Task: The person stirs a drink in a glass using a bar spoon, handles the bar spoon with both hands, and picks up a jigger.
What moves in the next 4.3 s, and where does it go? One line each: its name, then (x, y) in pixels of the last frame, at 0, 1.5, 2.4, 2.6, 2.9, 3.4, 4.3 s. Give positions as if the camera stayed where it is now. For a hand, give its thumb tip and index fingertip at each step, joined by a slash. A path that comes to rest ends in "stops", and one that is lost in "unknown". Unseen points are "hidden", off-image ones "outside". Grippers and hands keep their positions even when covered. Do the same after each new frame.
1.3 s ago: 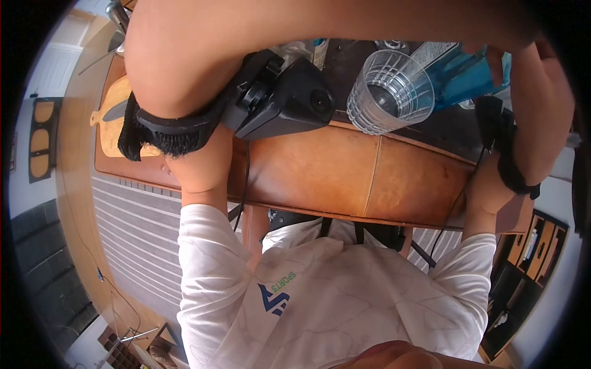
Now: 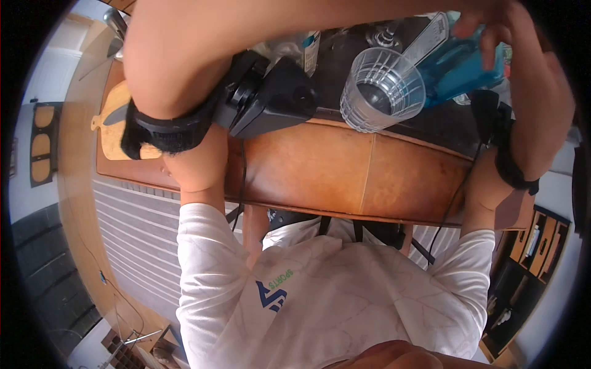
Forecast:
twisted metal bar spoon: hidden (534, 84) (485, 54) (497, 68) (522, 94) (559, 127) (563, 139)
left hand: outside outside (297, 70)/outside (297, 65)/outside (296, 64)/outside (302, 61)/outside (296, 54)/(319, 22)

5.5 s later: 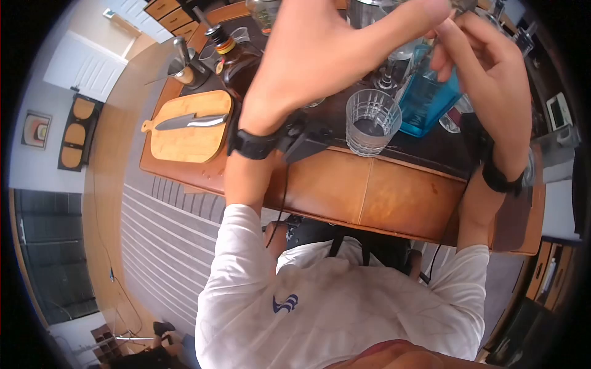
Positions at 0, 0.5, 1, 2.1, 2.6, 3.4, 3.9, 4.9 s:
twisted metal bar spoon: (434, 42) (386, 67) (381, 81) (376, 72) (382, 66) (391, 57) (376, 53) (388, 67)
right hand: (435, 26)/(428, 35) (395, 53)/(406, 68) (396, 87)/(392, 81) (387, 90)/(388, 86) (364, 98)/(369, 94) (382, 83)/(390, 83) (352, 93)/(366, 93) (386, 81)/(401, 88)

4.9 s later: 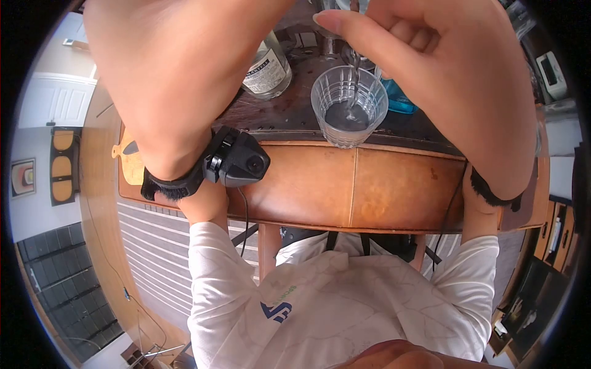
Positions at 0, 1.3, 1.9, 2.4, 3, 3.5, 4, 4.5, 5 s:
twisted metal bar spoon: (355, 42) (322, 35) (361, 50) (331, 28) (327, 27) (342, 28) (356, 60) (378, 35) (381, 38)
right hand: (355, 65)/(382, 71) (325, 49)/(370, 65) (360, 66)/(384, 69) (342, 50)/(358, 48) (337, 51)/(352, 64) (328, 55)/(346, 61) (354, 53)/(357, 68) (367, 61)/(359, 67) (373, 49)/(381, 61)

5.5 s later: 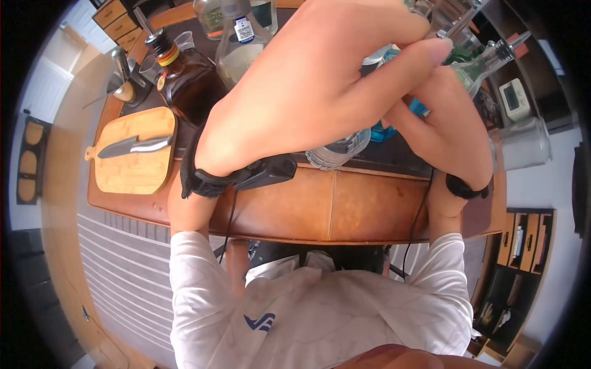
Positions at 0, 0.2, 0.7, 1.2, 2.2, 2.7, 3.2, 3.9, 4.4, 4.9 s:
twisted metal bar spoon: (399, 88) (392, 89) (371, 84) (382, 71) (397, 46) (396, 39) (397, 47) (399, 57) (406, 58) (394, 50)
left hand: (432, 52)/(394, 56) (428, 49)/(391, 53) (404, 26)/(376, 36) (430, 42)/(417, 36) (423, 42)/(395, 39) (402, 31)/(401, 32) (419, 49)/(406, 42) (422, 48)/(398, 54) (435, 49)/(410, 54) (412, 50)/(401, 50)
right hand: (378, 100)/(380, 98) (377, 105)/(378, 100) (369, 89)/(373, 91) (348, 107)/(351, 93) (350, 108)/(345, 83) (356, 90)/(360, 80) (350, 93)/(353, 80) (367, 118)/(356, 87) (355, 117)/(345, 91) (364, 89)/(348, 63)

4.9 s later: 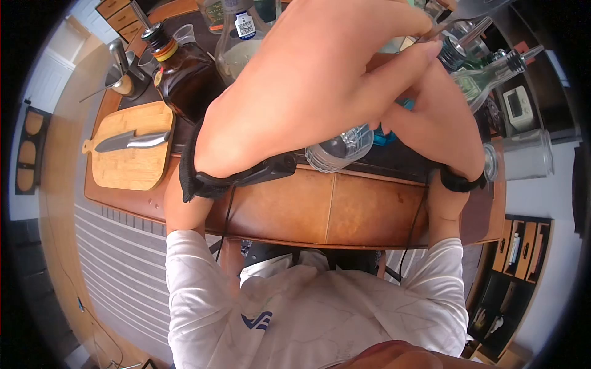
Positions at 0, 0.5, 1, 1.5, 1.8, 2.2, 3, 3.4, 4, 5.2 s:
twisted metal bar spoon: (406, 55) (408, 55) (409, 68) (375, 64) (385, 65) (378, 68) (380, 67) (367, 69) (372, 56) (437, 66)
left hand: (427, 57)/(415, 56) (430, 53)/(405, 60) (433, 61)/(415, 39) (391, 55)/(416, 30) (405, 71)/(435, 46) (409, 60)/(421, 32) (416, 69)/(431, 43) (400, 61)/(421, 43) (397, 51)/(406, 31) (427, 64)/(424, 57)
right hand: (370, 94)/(355, 65) (385, 115)/(379, 85) (381, 128)/(368, 104) (354, 130)/(345, 91) (358, 134)/(351, 102) (355, 128)/(352, 90) (359, 125)/(358, 91) (349, 136)/(344, 102) (357, 111)/(356, 94) (518, 44)/(466, 9)

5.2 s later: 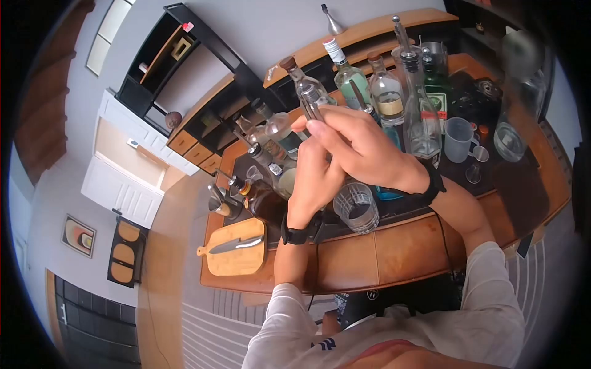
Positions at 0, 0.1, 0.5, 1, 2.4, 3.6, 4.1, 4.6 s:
twisted metal bar spoon: (329, 152) (331, 148) (343, 145) (349, 152) (354, 159) (357, 158) (352, 160) (371, 158)
left hand: (343, 144)/(346, 139) (346, 141)/(348, 132) (353, 158)/(360, 168) (357, 161)/(363, 172) (360, 175)/(368, 169) (362, 177)/(363, 172) (353, 190)/(351, 183) (368, 189)/(368, 183)
right hand: (312, 126)/(305, 128) (317, 115)/(310, 124) (323, 105)/(305, 128) (321, 108)/(329, 131) (321, 112)/(337, 150) (323, 117)/(312, 110) (332, 88)/(324, 104) (329, 96)/(325, 103)

